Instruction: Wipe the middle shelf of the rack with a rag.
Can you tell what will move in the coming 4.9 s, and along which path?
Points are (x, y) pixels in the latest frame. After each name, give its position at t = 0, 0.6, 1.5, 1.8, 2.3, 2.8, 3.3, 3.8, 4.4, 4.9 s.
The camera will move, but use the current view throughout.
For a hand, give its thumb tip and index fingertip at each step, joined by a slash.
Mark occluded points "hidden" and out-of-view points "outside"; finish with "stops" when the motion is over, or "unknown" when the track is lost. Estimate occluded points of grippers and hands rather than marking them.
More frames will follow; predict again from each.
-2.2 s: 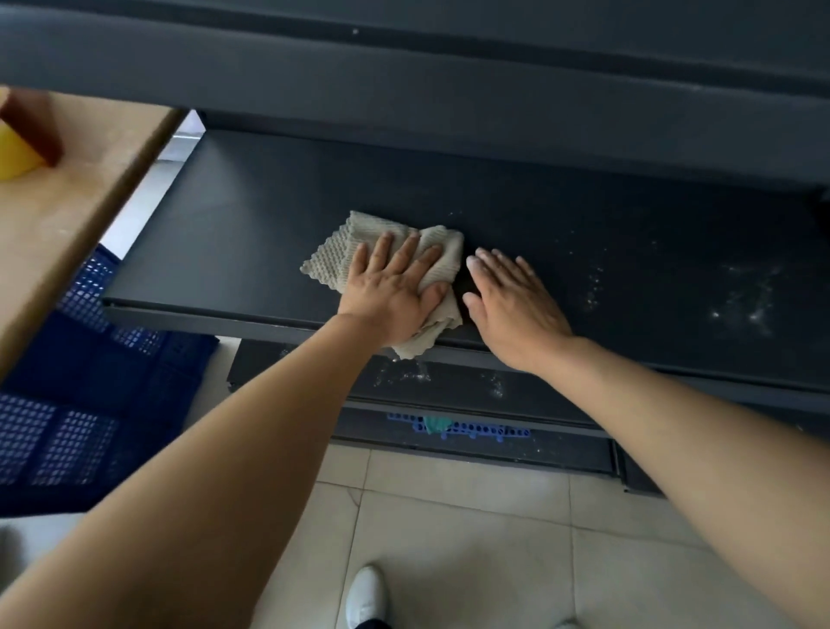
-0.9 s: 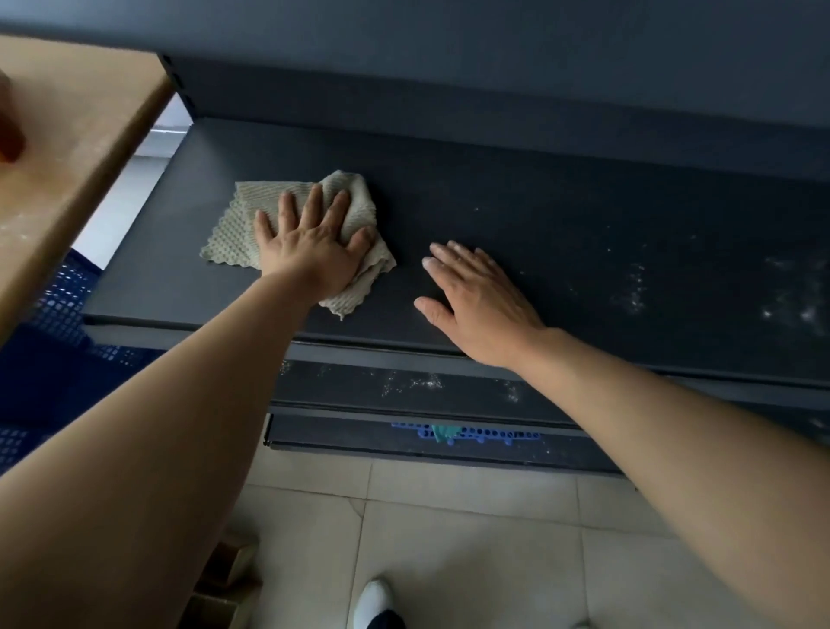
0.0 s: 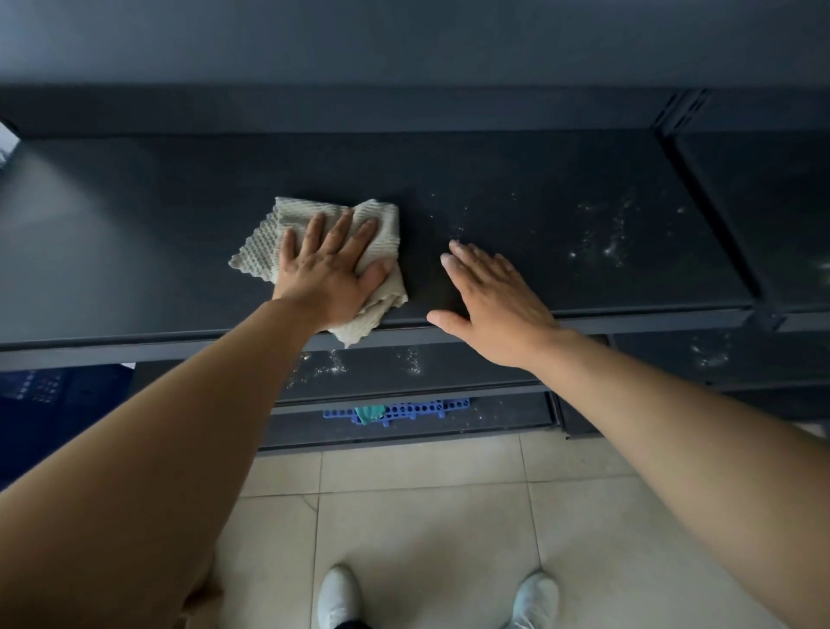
beige textured rag: (329, 262) (388, 267) (457, 259) (499, 252) (402, 227) (579, 243) (535, 275) (651, 269) (605, 220) (677, 234)
left hand: (388, 257)/(373, 212) (454, 259)/(420, 217) (523, 249)/(482, 208) (563, 244)/(531, 201) (465, 214)/(420, 182) (644, 239)/(616, 198) (596, 265)/(556, 226) (722, 259)/(674, 219) (665, 204)/(625, 174) (740, 230)/(718, 193)
right hand: (429, 308)/(444, 248) (510, 305)/(525, 238) (577, 302)/(602, 216) (577, 305)/(591, 219) (574, 308)/(580, 221) (645, 304)/(662, 225) (682, 314)/(683, 242) (743, 303)/(720, 254) (744, 268)/(733, 215) (758, 267)/(747, 221)

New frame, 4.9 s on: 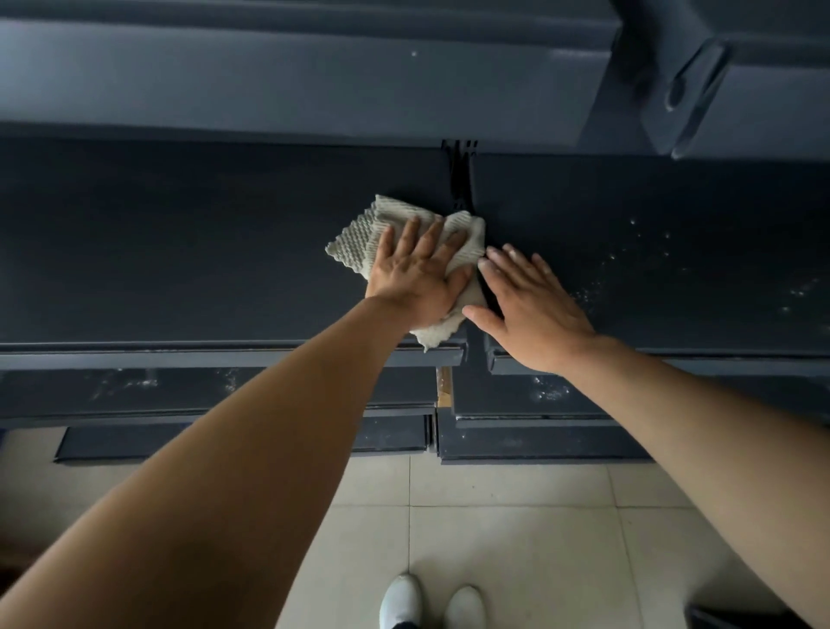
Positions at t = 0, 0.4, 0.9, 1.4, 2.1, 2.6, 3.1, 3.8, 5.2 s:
beige textured rag: (412, 262) (399, 305) (501, 322) (600, 307) (619, 308) (561, 268) (695, 264) (679, 307) (786, 313)
left hand: (466, 260)/(460, 219) (449, 308)/(446, 270) (573, 315)/(545, 274) (677, 308)/(649, 260) (697, 306)/(657, 257) (631, 253)/(587, 216) (774, 264)/(749, 222) (751, 296)/(698, 253) outside/(805, 263)
right hand: (465, 302)/(480, 251) (477, 332)/(488, 281) (609, 364)/(630, 279) (690, 364)/(700, 284) (684, 365)/(692, 286) (703, 301)/(699, 252) (785, 302)/(786, 247) (817, 356)/(820, 264) outside

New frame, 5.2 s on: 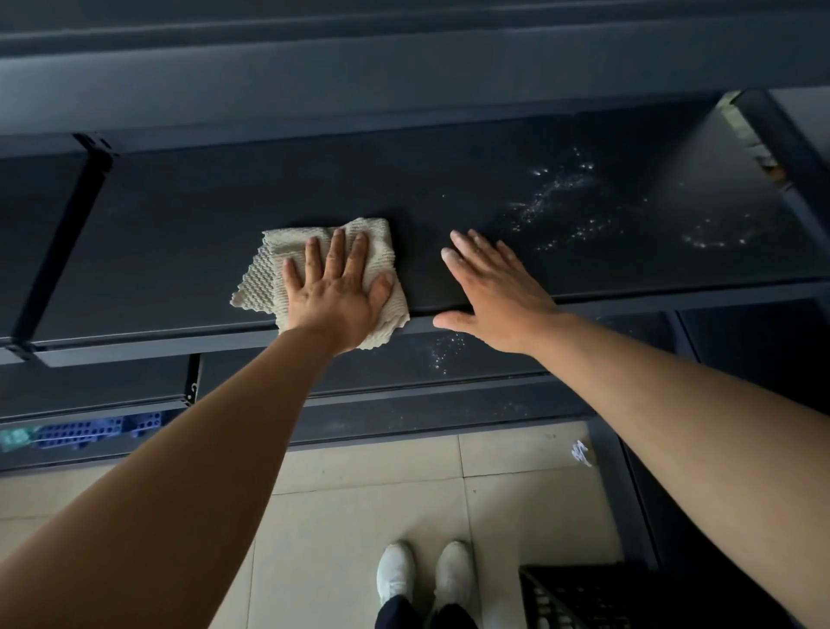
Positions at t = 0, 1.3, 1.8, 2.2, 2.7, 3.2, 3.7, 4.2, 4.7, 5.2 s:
beige textured rag: (327, 280) (383, 232) (517, 238) (456, 249) (503, 213) (593, 212) (558, 256) (578, 207) (628, 216) (598, 181)
left hand: (388, 271)/(360, 230) (443, 220)/(418, 183) (585, 236)/(567, 192) (517, 244)/(487, 205) (563, 200)/(530, 166) (659, 213)/(648, 171) (624, 258)/(604, 212) (646, 199)/(613, 163) (693, 216)/(675, 173) (663, 176)/(637, 139)
right hand: (431, 314)/(443, 240) (480, 290)/(494, 216) (581, 282)/(605, 208) (576, 284)/(599, 201) (607, 269)/(628, 192) (655, 254)/(679, 197) (628, 300)/(643, 221) (701, 246)/(710, 213) (720, 211)/(716, 185) (708, 206)/(707, 178)

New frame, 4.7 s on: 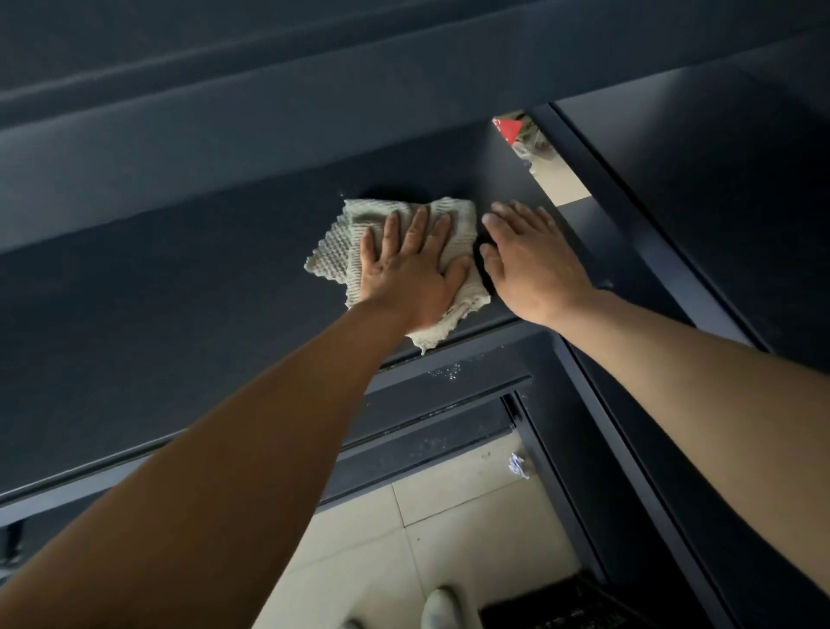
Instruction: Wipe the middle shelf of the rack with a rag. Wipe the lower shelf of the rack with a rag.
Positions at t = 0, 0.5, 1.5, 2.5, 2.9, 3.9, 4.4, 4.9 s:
beige textured rag: (405, 263) (377, 226) (405, 310) (375, 335) (538, 267) (237, 473) (349, 444) (353, 418)
left hand: (463, 253)/(442, 207) (436, 209)/(407, 173) (474, 317)/(465, 260) (308, 342)/(310, 302) (402, 302)/(387, 264) (109, 517)/(163, 473) (263, 487)/(283, 463) (289, 432)/(288, 410)
right hand: (487, 242)/(487, 211) (473, 239)/(475, 205) (524, 293)/(528, 255) (332, 372)/(342, 303) (486, 269)/(524, 222) (279, 492)/(265, 444) (364, 453)/(370, 422) (327, 418)/(336, 390)

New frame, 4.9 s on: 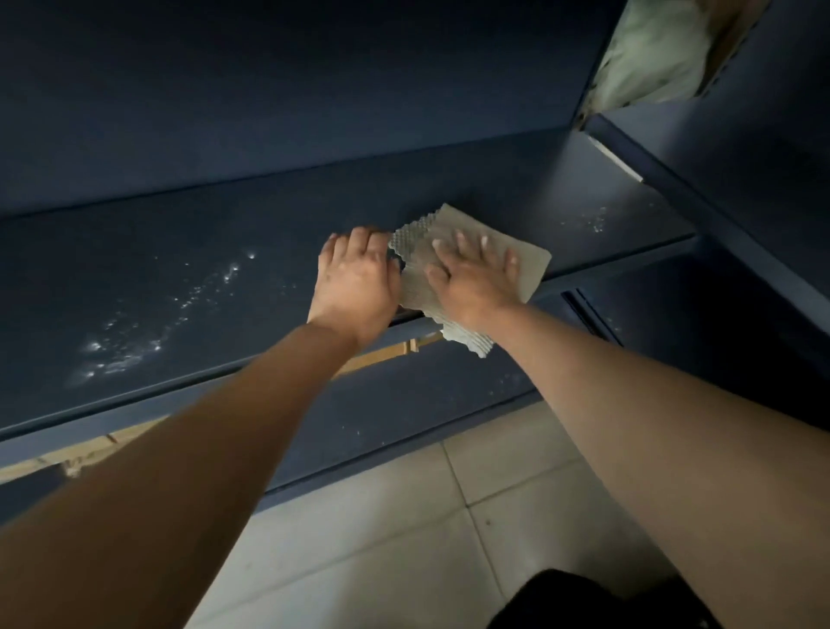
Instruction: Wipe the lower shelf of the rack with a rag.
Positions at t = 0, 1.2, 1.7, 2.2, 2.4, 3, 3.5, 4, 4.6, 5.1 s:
beige textured rag: (467, 270) (599, 216) (609, 190) (579, 219) (483, 222) (460, 250) (377, 269) (393, 239) (283, 286) (174, 296)
left hand: (390, 257)/(382, 234) (547, 230)/(535, 221) (546, 220)/(540, 208) (504, 215)/(500, 204) (389, 233)/(386, 225) (309, 272)/(310, 264) (285, 278)/(289, 272) (281, 274)/(285, 260) (91, 340)/(105, 328) (25, 328)/(42, 328)
right hand: (433, 261)/(439, 235) (575, 202)/(576, 182) (588, 178)/(589, 162) (553, 206)/(556, 186) (455, 214)/(457, 190) (435, 240)/(435, 213) (339, 264)/(346, 231) (358, 233)/(362, 205) (246, 278)/(230, 247) (116, 305)/(127, 266)

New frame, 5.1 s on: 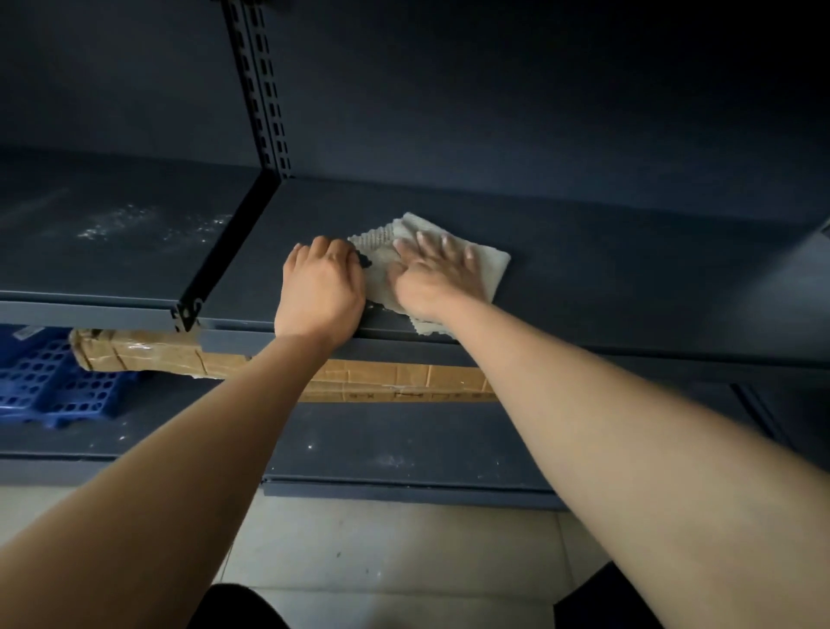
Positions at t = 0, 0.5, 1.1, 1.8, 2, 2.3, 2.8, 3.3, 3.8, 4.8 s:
beige textured rag: (431, 268) (434, 244) (424, 298) (464, 290) (448, 291) (373, 266) (360, 236) (344, 245) (179, 247) (174, 246)
left hand: (345, 253)/(343, 259) (348, 249)/(346, 252) (319, 255)/(320, 265) (304, 250)/(309, 252) (309, 251)/(311, 254) (288, 241)/(298, 244) (288, 248)/(289, 254) (231, 230)/(249, 224) (28, 231)/(50, 224) (28, 231)/(51, 228)
right hand: (394, 260)/(402, 233) (402, 233)/(403, 214) (385, 285)/(390, 258) (430, 268)/(440, 245) (413, 268)/(428, 242) (335, 251)/(349, 226) (323, 231)/(325, 207) (317, 237)/(315, 210) (107, 237)/(128, 217) (126, 223)/(157, 207)

